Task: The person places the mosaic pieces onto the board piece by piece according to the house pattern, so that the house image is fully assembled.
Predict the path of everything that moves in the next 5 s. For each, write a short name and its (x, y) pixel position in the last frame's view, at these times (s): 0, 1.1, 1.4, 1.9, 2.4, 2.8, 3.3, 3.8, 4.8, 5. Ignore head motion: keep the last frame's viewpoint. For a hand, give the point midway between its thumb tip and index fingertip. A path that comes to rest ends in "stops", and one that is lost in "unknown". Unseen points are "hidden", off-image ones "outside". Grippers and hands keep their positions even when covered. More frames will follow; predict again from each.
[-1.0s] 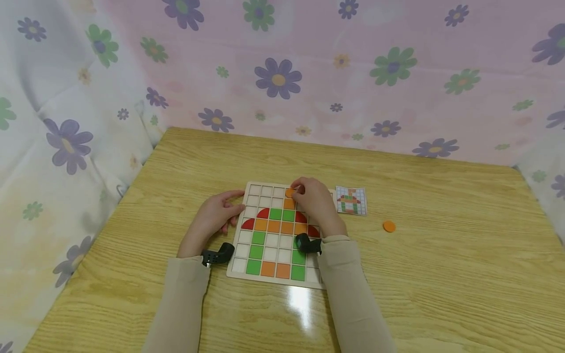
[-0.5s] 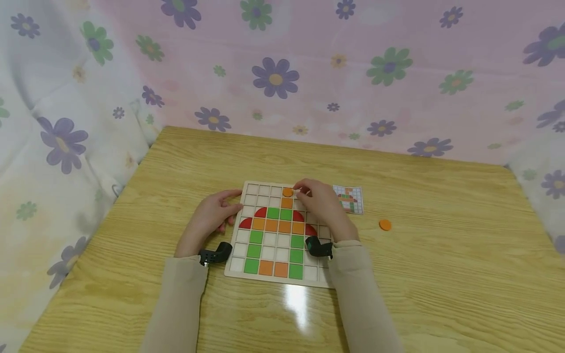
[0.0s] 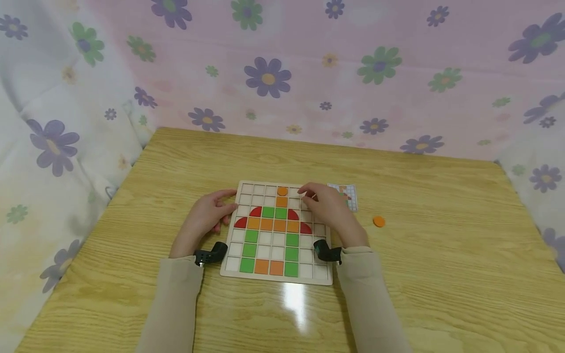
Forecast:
orange round mosaic piece: (379, 222) hidden hidden hidden hidden hidden (378, 216) (376, 212) (354, 199) (348, 199)
right hand: (305, 196) (343, 205) (356, 206) (370, 208) (378, 214) (379, 217) (382, 218) (379, 215) (356, 198) (349, 198)

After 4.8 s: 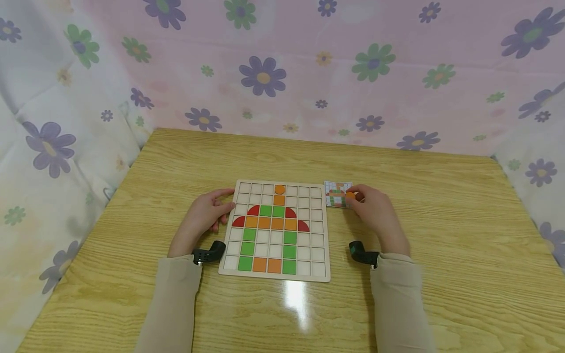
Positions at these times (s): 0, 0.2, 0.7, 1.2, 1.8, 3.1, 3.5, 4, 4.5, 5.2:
orange round mosaic piece: (350, 196) (345, 196) (333, 197) (325, 198) (313, 196) (298, 189) (295, 189) stops
right hand: (353, 196) (346, 196) (333, 198) (325, 200) (315, 197) (300, 190) stops

